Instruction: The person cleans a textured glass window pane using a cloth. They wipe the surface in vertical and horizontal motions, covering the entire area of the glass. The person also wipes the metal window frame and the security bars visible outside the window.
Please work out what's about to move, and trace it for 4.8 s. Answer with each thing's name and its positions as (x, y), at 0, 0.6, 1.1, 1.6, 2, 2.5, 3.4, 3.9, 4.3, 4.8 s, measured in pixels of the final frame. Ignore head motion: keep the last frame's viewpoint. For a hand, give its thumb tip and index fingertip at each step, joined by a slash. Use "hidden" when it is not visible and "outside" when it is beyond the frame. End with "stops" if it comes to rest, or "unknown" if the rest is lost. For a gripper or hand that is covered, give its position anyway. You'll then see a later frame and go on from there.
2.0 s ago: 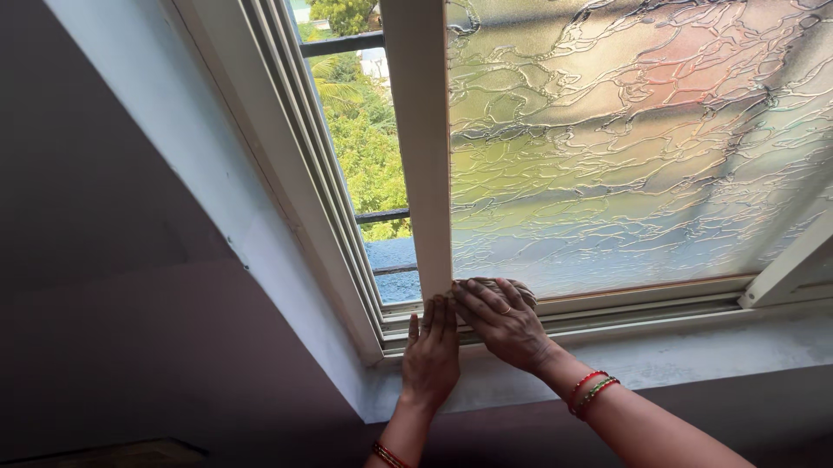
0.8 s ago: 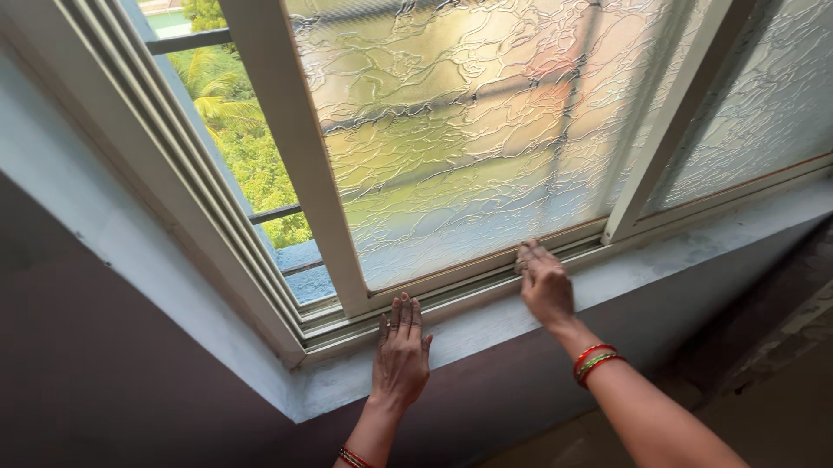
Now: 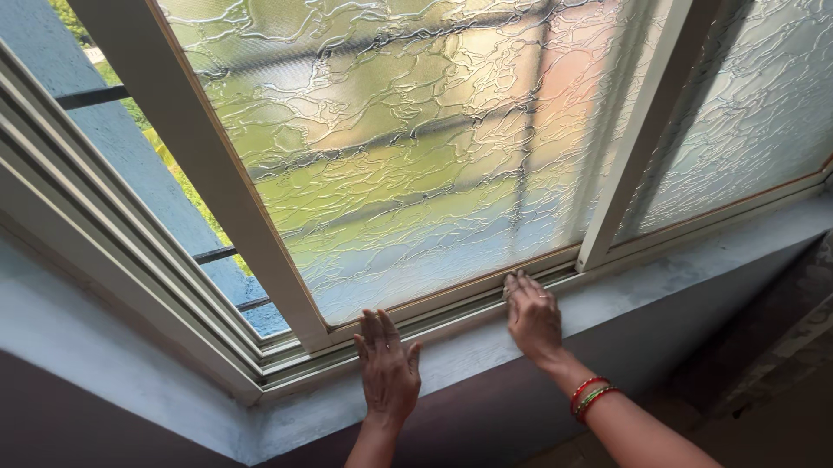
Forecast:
crumpled beige cloth: (514, 287) (405, 287) (420, 102) (484, 212) outside outside (617, 146) (582, 242) (595, 186) (554, 215)
framed textured glass sliding pane: (410, 156) (410, 156) (550, 110) (611, 64) outside outside (711, 7) (640, 50) stops
left hand: (417, 341)/(378, 311) (342, 314)/(282, 304) (448, 298)/(400, 261) (431, 214)/(405, 167) (441, 208)/(423, 166) (501, 196)/(480, 149) (517, 207)/(518, 156) (529, 249)/(541, 196) (538, 272)/(521, 227) (522, 217)/(504, 169)
right hand: (513, 298)/(510, 275) (413, 307)/(396, 279) (428, 127)/(414, 86) (460, 237)/(439, 215) outside outside (580, 168)/(572, 146) (548, 255)/(546, 239) (556, 207)/(550, 188) (539, 234)/(535, 237)

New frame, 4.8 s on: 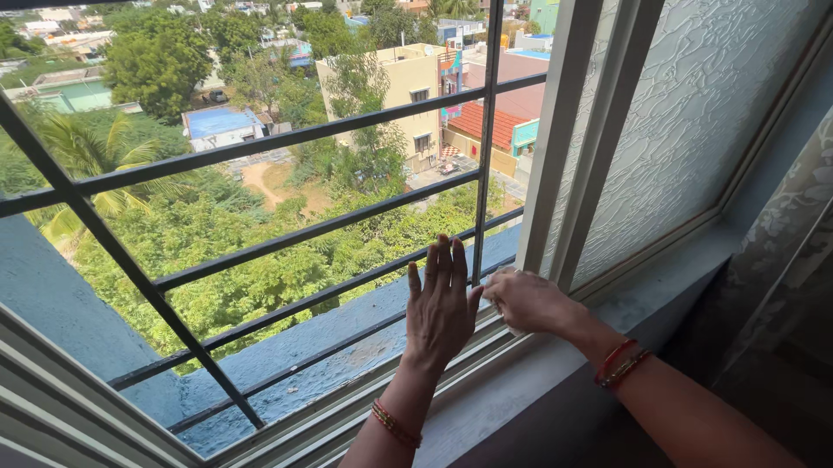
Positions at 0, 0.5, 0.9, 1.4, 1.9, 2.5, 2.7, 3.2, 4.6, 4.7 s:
crumpled beige cloth: (508, 279) (475, 236) (442, 194) (291, 261) (373, 228) (371, 248) (408, 234) (330, 277) (428, 153) (422, 151)
left hand: (479, 290)/(453, 243) (383, 257)/(364, 216) (229, 301)/(198, 263) (231, 311)/(225, 264) (222, 305)/(197, 264) (203, 317)/(195, 269) (216, 311)/(204, 267) (282, 292)/(288, 249) (154, 226)/(151, 176) (181, 220)/(171, 169)
right hand: (497, 302)/(493, 304) (387, 239)/(378, 205) (447, 204)/(435, 182) (295, 272)/(277, 243) (369, 201)/(367, 187) (368, 221)/(362, 210) (407, 202)/(400, 194) (325, 257)/(315, 236) (430, 119)/(423, 106) (426, 111)/(421, 100)

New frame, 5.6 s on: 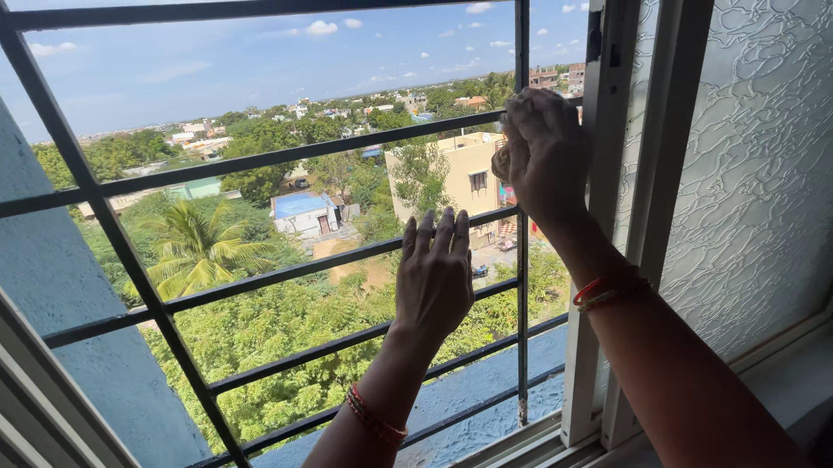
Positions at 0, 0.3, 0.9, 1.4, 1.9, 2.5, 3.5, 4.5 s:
crumpled beige cloth: (505, 156) (502, 179) (507, 276) (520, 377) (506, 248) (295, 187) outside (175, 333)
left hand: (465, 254)/(459, 210) (476, 248)/(469, 209) (496, 287)/(493, 241) (499, 397)/(502, 348) (390, 274)/(384, 240) (197, 270)/(94, 222) (214, 465)/(128, 414) (215, 467)/(134, 425)
right hand: (507, 119)/(510, 99) (509, 166)/(511, 135) (513, 278)/(514, 247) (524, 371)/(519, 344) (505, 255)/(498, 224) (292, 167)/(286, 148) outside (164, 354)/(167, 333)

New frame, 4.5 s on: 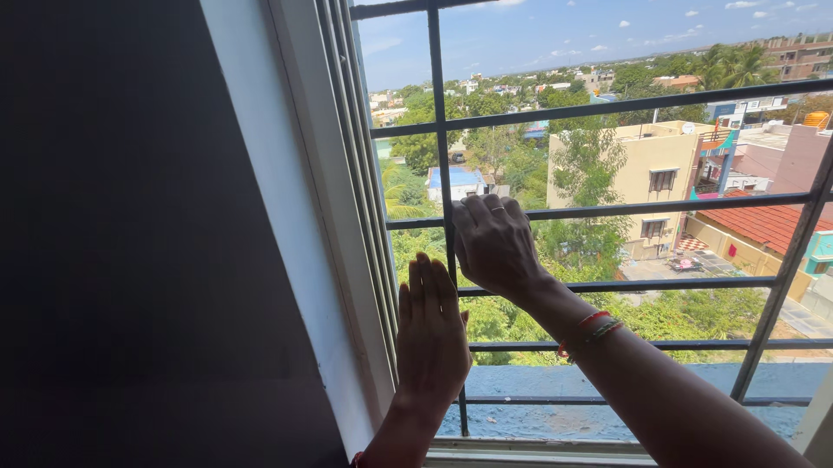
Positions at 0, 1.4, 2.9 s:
crumpled beige cloth: (463, 214) (573, 197) hidden
left hand: (465, 310)/(435, 263) (536, 226)/(535, 186) (548, 290)/(546, 259)
right hand: (455, 226)/(458, 213) (567, 201)/(569, 192) (551, 264)/(552, 255)

